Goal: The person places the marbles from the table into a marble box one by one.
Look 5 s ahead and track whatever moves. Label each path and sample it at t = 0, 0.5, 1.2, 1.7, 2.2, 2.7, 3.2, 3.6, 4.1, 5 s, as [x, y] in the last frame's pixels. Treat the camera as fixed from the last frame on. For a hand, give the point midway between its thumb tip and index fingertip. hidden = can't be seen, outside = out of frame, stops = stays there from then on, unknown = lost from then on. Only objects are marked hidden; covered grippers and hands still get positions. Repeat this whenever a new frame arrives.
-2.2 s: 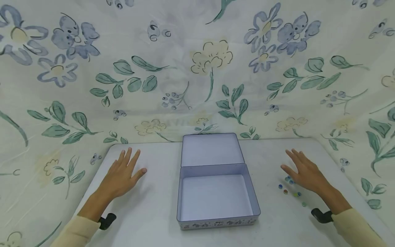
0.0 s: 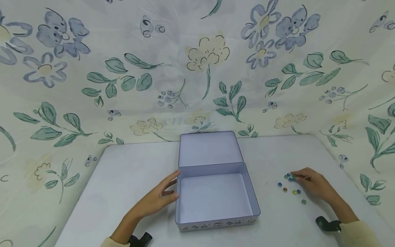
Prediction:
green glass marble: [293, 176] [294, 176] [296, 175] [297, 167] [275, 160] [251, 159] [227, 162] [214, 172] [201, 175] [196, 193]
right hand: [283, 175] [283, 176] [284, 173] [283, 166] [263, 160] [240, 159] [217, 163] [203, 171] [191, 175] [186, 192]

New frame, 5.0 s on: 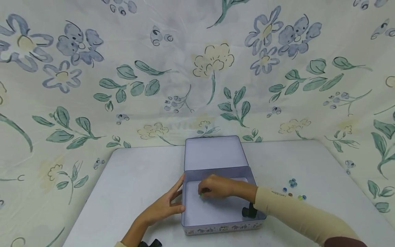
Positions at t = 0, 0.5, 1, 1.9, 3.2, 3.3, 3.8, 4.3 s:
right hand: [191, 195] [192, 196] [192, 199] [193, 199] [263, 165] [268, 166] [290, 174] [295, 190]

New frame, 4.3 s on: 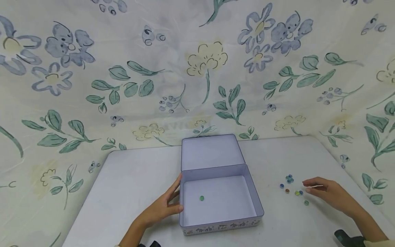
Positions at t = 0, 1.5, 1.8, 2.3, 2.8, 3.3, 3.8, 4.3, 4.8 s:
dark blue glass marble: [301, 192] [300, 194] [300, 194] [303, 189] [304, 183] [293, 173] [271, 167] [252, 165] [231, 167]
right hand: [291, 186] [288, 193] [288, 193] [291, 189] [291, 182] [282, 172] [261, 166] [242, 164] [221, 167]

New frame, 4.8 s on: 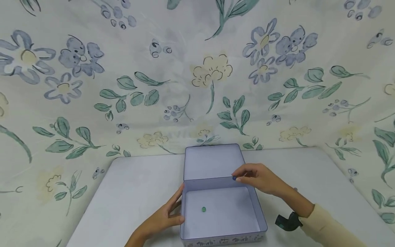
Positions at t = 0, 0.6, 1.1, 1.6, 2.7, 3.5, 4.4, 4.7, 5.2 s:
dark blue glass marble: [235, 178] [216, 182] [206, 185] [201, 191] [201, 198] [205, 203] [205, 204] [234, 204] [234, 204]
right hand: [225, 177] [206, 182] [196, 186] [191, 191] [191, 199] [194, 203] [195, 201] [195, 198] [220, 186]

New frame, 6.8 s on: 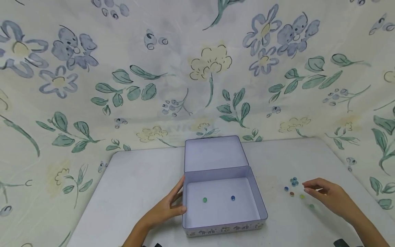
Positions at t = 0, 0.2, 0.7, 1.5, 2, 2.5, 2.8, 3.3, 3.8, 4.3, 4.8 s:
yellow glass marble: [302, 196] [302, 196] [302, 196] [304, 198] [304, 198] [302, 190] [297, 185] [286, 179] [272, 177] [258, 175] [240, 174]
right hand: [291, 185] [290, 190] [291, 197] [292, 198] [292, 197] [290, 190] [285, 184] [274, 180] [261, 178] [247, 175] [230, 175]

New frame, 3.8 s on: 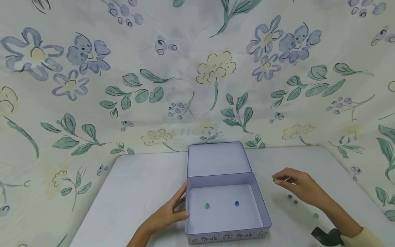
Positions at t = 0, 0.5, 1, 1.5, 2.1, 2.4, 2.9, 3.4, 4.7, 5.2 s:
yellow glass marble: [274, 180] [260, 178] [243, 176] [228, 177] [213, 182] [208, 187] [203, 192] [203, 197] [205, 200] [204, 200]
right hand: [263, 180] [249, 177] [232, 176] [217, 178] [202, 182] [197, 187] [192, 191] [192, 194] [194, 199] [194, 199]

